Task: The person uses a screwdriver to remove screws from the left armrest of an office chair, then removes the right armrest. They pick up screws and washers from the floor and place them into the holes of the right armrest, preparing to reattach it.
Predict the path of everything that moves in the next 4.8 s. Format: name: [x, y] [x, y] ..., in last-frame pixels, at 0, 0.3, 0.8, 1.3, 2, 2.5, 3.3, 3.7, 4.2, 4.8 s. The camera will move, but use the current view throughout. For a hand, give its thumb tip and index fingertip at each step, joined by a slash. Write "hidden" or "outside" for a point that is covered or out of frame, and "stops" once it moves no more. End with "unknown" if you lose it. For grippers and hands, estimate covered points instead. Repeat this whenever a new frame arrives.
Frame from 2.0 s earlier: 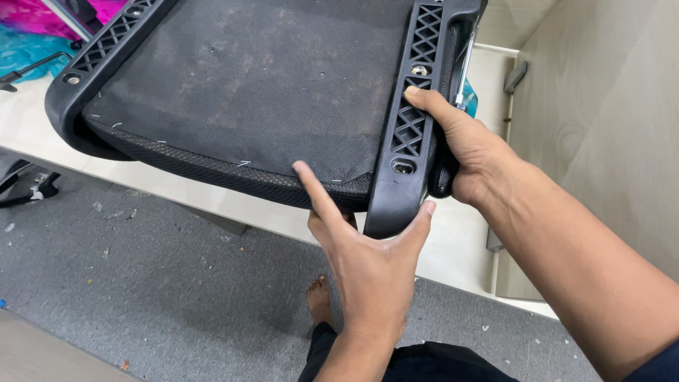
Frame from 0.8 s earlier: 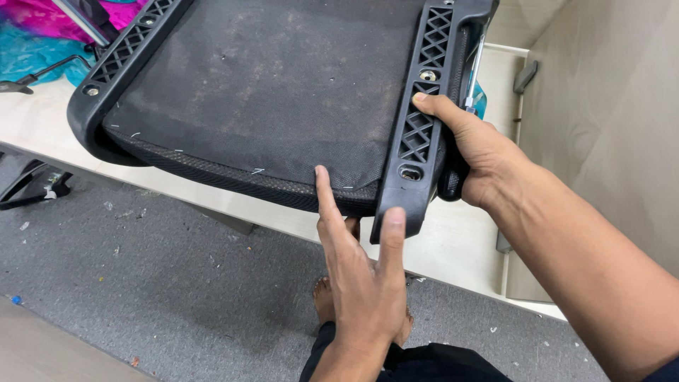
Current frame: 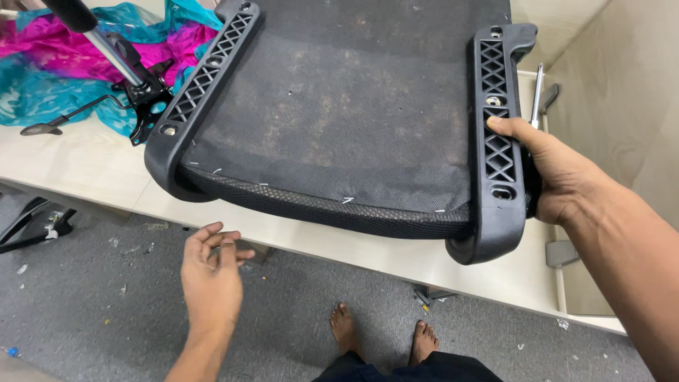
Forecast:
black chair seat: [339, 95] [342, 97] [336, 104] [335, 103] [328, 108] [311, 113] [316, 100] stops
black plastic armrest: [496, 133] [491, 133] [485, 141] [483, 139] [478, 141] [440, 161] [434, 141] stops
black-handled screwdriver: [535, 122] [530, 127] [519, 130] [513, 122] [464, 155] [436, 174] [409, 142] [310, 129] [210, 112] [211, 117]
left hand: [226, 240]/[221, 225] [181, 219]/[180, 209] [161, 172]/[172, 164] [191, 105]/[208, 121] [194, 121]/[213, 130] [207, 132]/[219, 138] [195, 144]/[204, 143] [201, 170]/[206, 162] [212, 162]/[208, 155] [217, 163]/[207, 153]
right hand: [491, 124]/[482, 139] [486, 126]/[475, 141] [480, 136]/[470, 154] [479, 130]/[463, 147] [479, 126]/[461, 161] [397, 165]/[433, 192] [390, 153]/[419, 163] [288, 136]/[314, 150] [203, 125]/[223, 126] [209, 125]/[225, 126]

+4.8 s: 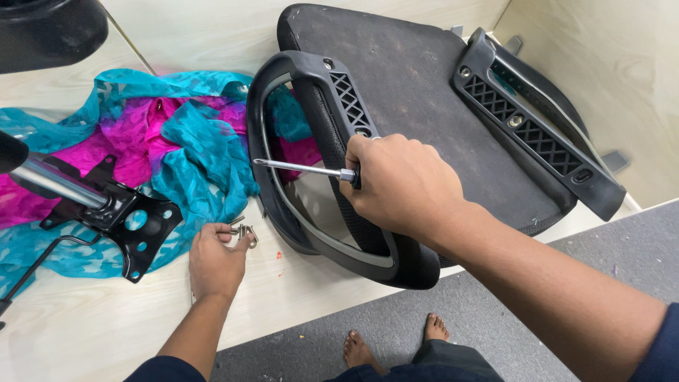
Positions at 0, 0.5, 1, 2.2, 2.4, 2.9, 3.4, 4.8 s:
black-handled screwdriver: [342, 174] [342, 169] [344, 170] [353, 166] [354, 166] [354, 166] [355, 169] [363, 173]
bunch of silver screws: [238, 228] [230, 231] [215, 234] [209, 231] [212, 228] [219, 226] [226, 226] [269, 207]
left hand: [251, 237]/[228, 232] [234, 240]/[218, 231] [219, 241]/[214, 227] [205, 239]/[208, 245] [208, 226]/[215, 245] [232, 229]/[229, 224] [235, 236]/[231, 225] [259, 205]/[261, 210]

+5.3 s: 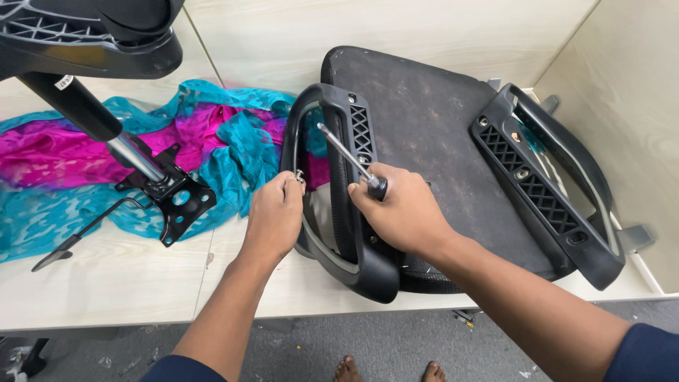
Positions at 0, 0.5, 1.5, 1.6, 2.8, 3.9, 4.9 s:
black chair seat: [435, 159] [435, 159] [435, 159] [435, 159] [435, 159] [435, 159] [416, 161]
black plastic armrest: [541, 178] [541, 178] [541, 178] [541, 178] [541, 178] [541, 178] [520, 171]
black-handled screwdriver: [371, 180] [438, 186] [563, 197] [564, 196] [584, 202] [583, 186] [548, 175]
bunch of silver screws: [299, 177] [375, 144] [540, 174] [538, 174] [547, 202] hidden hidden
left hand: [294, 178]/[300, 196] [374, 146]/[369, 171] [541, 182]/[530, 185] [543, 182]/[534, 181] [578, 205]/[565, 180] [521, 226]/[522, 217] [512, 245]/[504, 258]
right hand: [352, 188]/[367, 201] [406, 176]/[392, 204] [539, 170]/[538, 182] [541, 172]/[539, 180] [558, 194]/[542, 196] [553, 189]/[549, 203] [524, 180]/[528, 181]

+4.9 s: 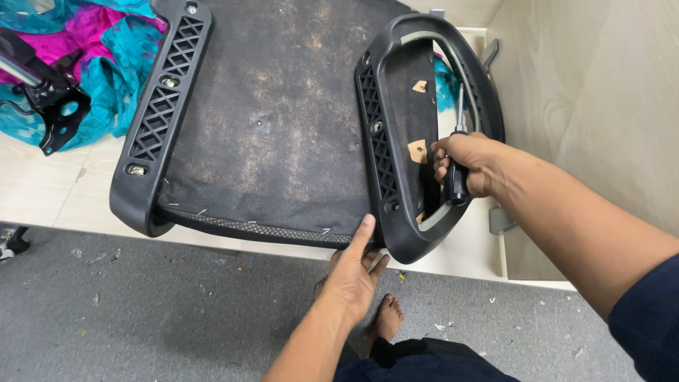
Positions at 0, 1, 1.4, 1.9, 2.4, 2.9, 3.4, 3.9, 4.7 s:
black chair seat: [281, 106] [280, 110] [275, 107] [289, 83] [281, 70] [276, 66] [274, 64] [274, 61] [258, 72]
black plastic armrest: [414, 133] [420, 142] [417, 140] [442, 117] [450, 99] [452, 101] [443, 105] [456, 100] [428, 101]
black-handled screwdriver: [459, 143] [448, 163] [458, 166] [485, 164] [480, 138] [487, 119] [483, 121] [484, 123] [479, 124]
left hand: [370, 217]/[380, 230] [373, 223]/[382, 224] [366, 218]/[372, 215] [371, 204]/[382, 196] [375, 188]/[386, 178] [356, 178]/[353, 164] [375, 182]/[362, 173] [485, 217]/[432, 206] [431, 205]/[371, 220]
right hand: [433, 146]/[434, 147] [422, 159]/[434, 155] [430, 158]/[444, 154] [459, 145]/[468, 144] [454, 125]/[472, 125] [458, 109]/[472, 112] [451, 115]/[473, 118] [453, 119]/[475, 119] [444, 120]/[462, 122]

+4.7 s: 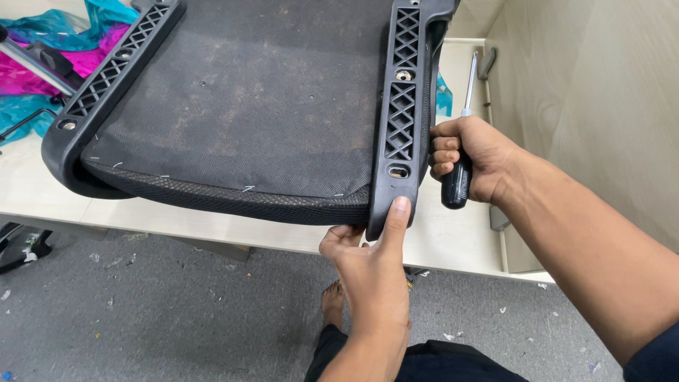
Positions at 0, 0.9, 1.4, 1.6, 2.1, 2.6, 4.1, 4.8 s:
black plastic armrest: [403, 108] [413, 112] [403, 123] [403, 119] [405, 123] [410, 116] [410, 127] [413, 160]
black-handled screwdriver: [464, 133] [466, 141] [460, 140] [459, 141] [463, 138] [474, 130] [463, 63] [352, 85]
left hand: [402, 208]/[353, 223] [396, 191]/[385, 195] [382, 185]/[390, 199] [387, 180]/[390, 202] [385, 182]/[388, 186] [399, 177]/[386, 183] [387, 185]/[386, 198] [385, 183]/[391, 200]
right hand: [431, 129]/[446, 131] [436, 136]/[450, 139] [428, 138]/[437, 141] [430, 136]/[439, 141] [430, 136]/[440, 141] [440, 128]/[448, 137] [414, 61]/[429, 96] [325, 106]/[323, 116]

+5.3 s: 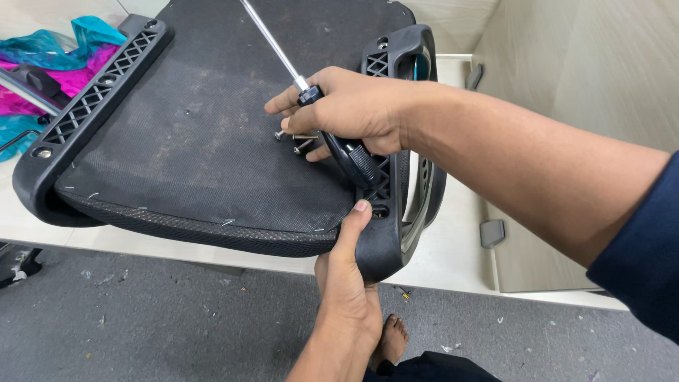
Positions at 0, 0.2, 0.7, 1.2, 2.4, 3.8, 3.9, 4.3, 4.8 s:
black chair seat: [239, 115] [240, 115] [245, 113] [247, 111] [250, 105] [241, 100] stops
black plastic armrest: [390, 170] [388, 160] [388, 150] [387, 149] [393, 136] [403, 139] [400, 135] [389, 125] [389, 129]
black-handled screwdriver: [313, 101] [331, 80] [457, 125] [426, 142] [442, 114] stops
bunch of silver screws: [295, 140] [353, 110] stops
left hand: [365, 207]/[370, 216] [362, 202]/[367, 217] [366, 206]/[369, 212] [367, 206]/[367, 216] [346, 223]/[334, 283] [415, 237]/[411, 109] [439, 242]/[397, 110] [424, 205]/[383, 117] [418, 225]/[384, 121]
right hand: [285, 126]/[270, 110] [295, 94]/[290, 89] [431, 90]/[430, 130] [398, 99]/[391, 133] [398, 100]/[393, 121] [403, 97]/[398, 125] [403, 97]/[400, 129] [415, 101]/[403, 123] [408, 96]/[400, 127]

